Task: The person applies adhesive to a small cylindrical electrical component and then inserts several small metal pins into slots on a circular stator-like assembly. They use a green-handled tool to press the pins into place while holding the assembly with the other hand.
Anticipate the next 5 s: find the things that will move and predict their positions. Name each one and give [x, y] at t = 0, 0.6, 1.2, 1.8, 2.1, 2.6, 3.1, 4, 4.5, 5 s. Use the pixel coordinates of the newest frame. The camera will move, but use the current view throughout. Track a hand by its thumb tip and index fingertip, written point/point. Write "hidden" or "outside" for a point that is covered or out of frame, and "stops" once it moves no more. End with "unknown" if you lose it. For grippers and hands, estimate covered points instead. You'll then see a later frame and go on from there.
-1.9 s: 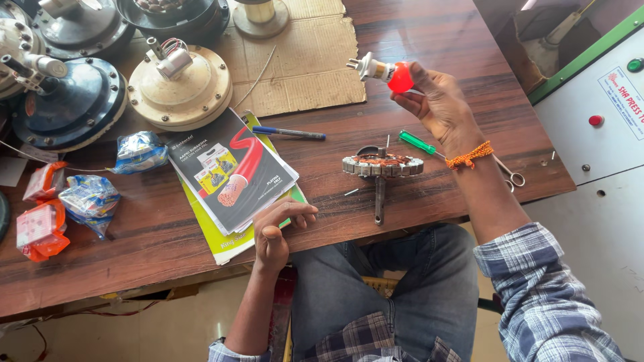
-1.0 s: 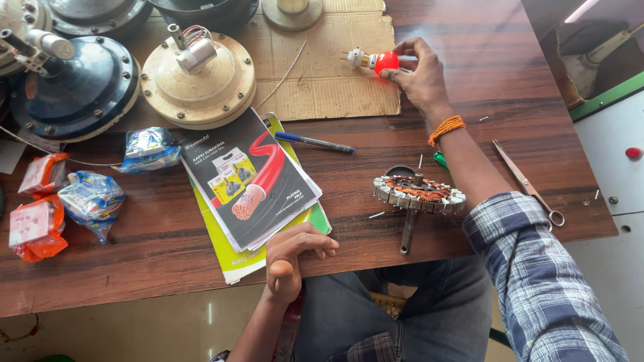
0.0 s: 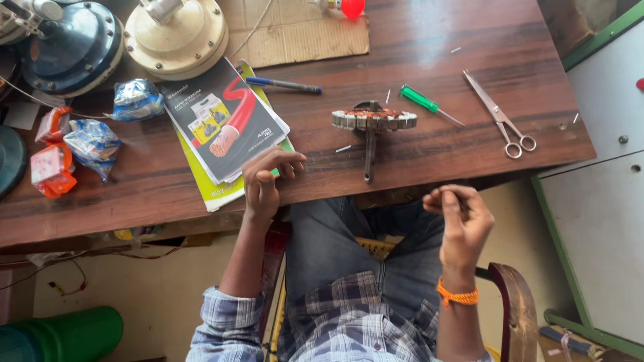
circular copper-wound stator with shaft: [373, 121] [374, 123] [377, 116] [376, 116] [384, 116] [389, 126] [388, 123] [384, 125] [376, 120] [389, 128]
left hand: [263, 175]/[301, 160] [341, 171]/[344, 153] [365, 143]/[376, 133] [375, 133]/[381, 127] [380, 134]/[384, 131] [387, 136]/[392, 82] [383, 134]/[398, 96] [383, 145]/[381, 138] [380, 130]/[376, 132] [388, 135]/[398, 89]
right hand: [446, 192]/[442, 189] [368, 148]/[377, 140] [409, 156]/[400, 156] [388, 89]/[386, 86] [401, 78]/[403, 77] [427, 86]/[429, 81] [408, 143]/[405, 135] [419, 147]/[421, 140] [389, 94]/[387, 89] [424, 107]/[424, 104]

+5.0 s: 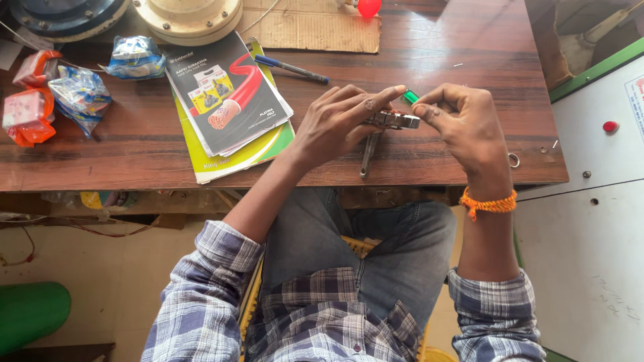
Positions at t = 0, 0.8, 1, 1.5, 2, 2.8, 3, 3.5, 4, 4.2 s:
circular copper-wound stator with shaft: [383, 120] [381, 115] [377, 114] [370, 113] [376, 115] stops
left hand: [380, 130]/[397, 84] [370, 147]/[386, 137] [382, 140]/[379, 132] [368, 127]/[365, 128] [372, 128]/[368, 130] [380, 132]/[398, 100] [381, 135]/[399, 104] [377, 126]/[395, 105] [371, 129]/[395, 114] [359, 129]/[392, 120]
right hand: [416, 108]/[416, 106] [393, 164]/[388, 159] [409, 143]/[409, 138] [386, 95]/[383, 93] [395, 92]/[398, 92] [407, 129]/[407, 125] [399, 139]/[399, 135] [376, 149]/[379, 139] [372, 156]/[376, 150] [368, 163]/[370, 158]

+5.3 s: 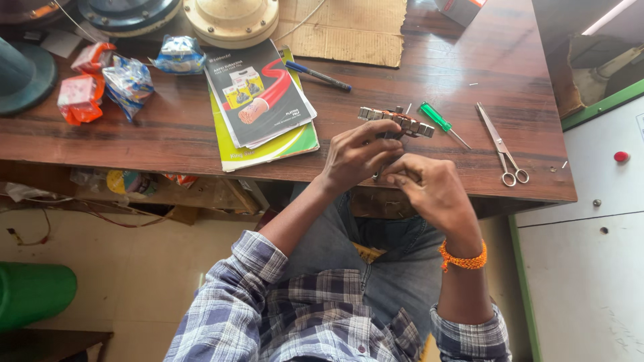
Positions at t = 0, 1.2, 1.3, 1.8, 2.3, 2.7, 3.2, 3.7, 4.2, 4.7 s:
left hand: [394, 155]/[395, 147] [395, 137]/[394, 114] [400, 146]/[420, 101] [386, 139]/[407, 117] [382, 109]/[399, 58] outside [346, 131]/[372, 86] [388, 139]/[412, 103] [386, 134]/[404, 111] [388, 131]/[402, 104]
right hand: [393, 177]/[389, 171] [421, 111]/[421, 111] [428, 113]/[426, 113] [413, 135]/[413, 129] [408, 142]/[404, 134] [405, 147]/[404, 136] [404, 157]/[403, 149] [407, 159]/[407, 150] [414, 151]/[404, 142] [423, 133]/[425, 118]

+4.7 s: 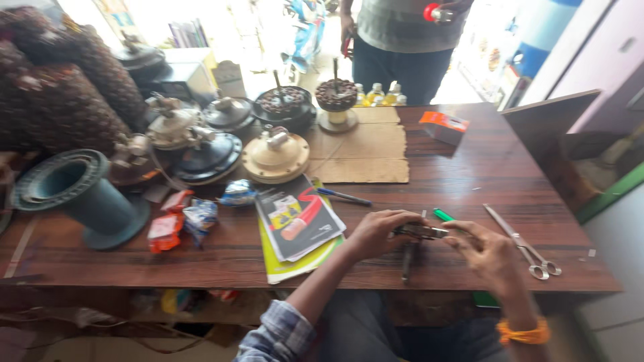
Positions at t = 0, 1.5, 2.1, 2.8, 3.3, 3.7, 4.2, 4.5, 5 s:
left hand: [416, 240]/[423, 217] [424, 248]/[429, 220] [422, 245]/[429, 223] [415, 244]/[431, 218] [419, 253]/[436, 236] [406, 261]/[414, 252] [409, 242]/[405, 240] [413, 243]/[413, 243] [415, 245]/[407, 233]
right hand: [449, 239]/[447, 225] [446, 242]/[443, 241] [431, 253]/[428, 247] [418, 254]/[418, 252] [416, 266]/[416, 263] [427, 273]/[425, 268] [435, 235]/[437, 232] [424, 209]/[427, 209] [440, 211]/[442, 208]

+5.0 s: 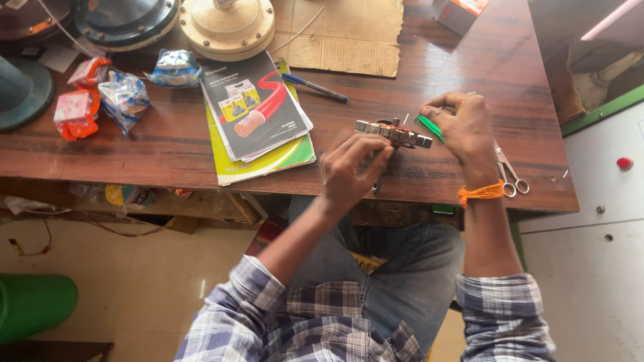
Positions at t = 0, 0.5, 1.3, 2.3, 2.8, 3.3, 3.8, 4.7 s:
left hand: [392, 148]/[385, 132] [390, 150]/[405, 128] [389, 149]/[403, 126] [391, 155]/[388, 148] [384, 150]/[376, 145] [389, 148]/[379, 142] [391, 149]/[380, 142] [394, 146]/[408, 119]
right hand: [426, 109]/[429, 106] [444, 135]/[441, 134] [385, 176]/[383, 173] [434, 184]/[431, 178] [408, 174]/[400, 167] [411, 127]/[413, 125] [409, 112]/[410, 112] [423, 117]/[423, 116]

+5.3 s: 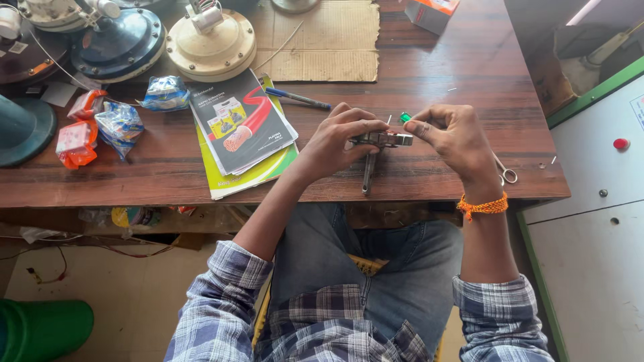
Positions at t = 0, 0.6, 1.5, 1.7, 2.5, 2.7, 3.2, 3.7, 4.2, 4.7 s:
left hand: [376, 153]/[386, 124] [379, 152]/[389, 126] [376, 153]/[391, 126] [373, 152]/[388, 128] [372, 151]/[382, 114] [375, 148]/[383, 115] [366, 155]/[376, 127] [361, 162]/[375, 125] [370, 160]/[379, 122] [373, 149]/[384, 122]
right hand: [409, 124]/[409, 125] [398, 147]/[399, 139] [402, 156]/[403, 150] [403, 158]/[404, 152] [391, 154]/[390, 139] [392, 157]/[390, 141] [377, 164]/[379, 151] [374, 167]/[375, 156] [374, 165]/[377, 155] [379, 161]/[382, 156]

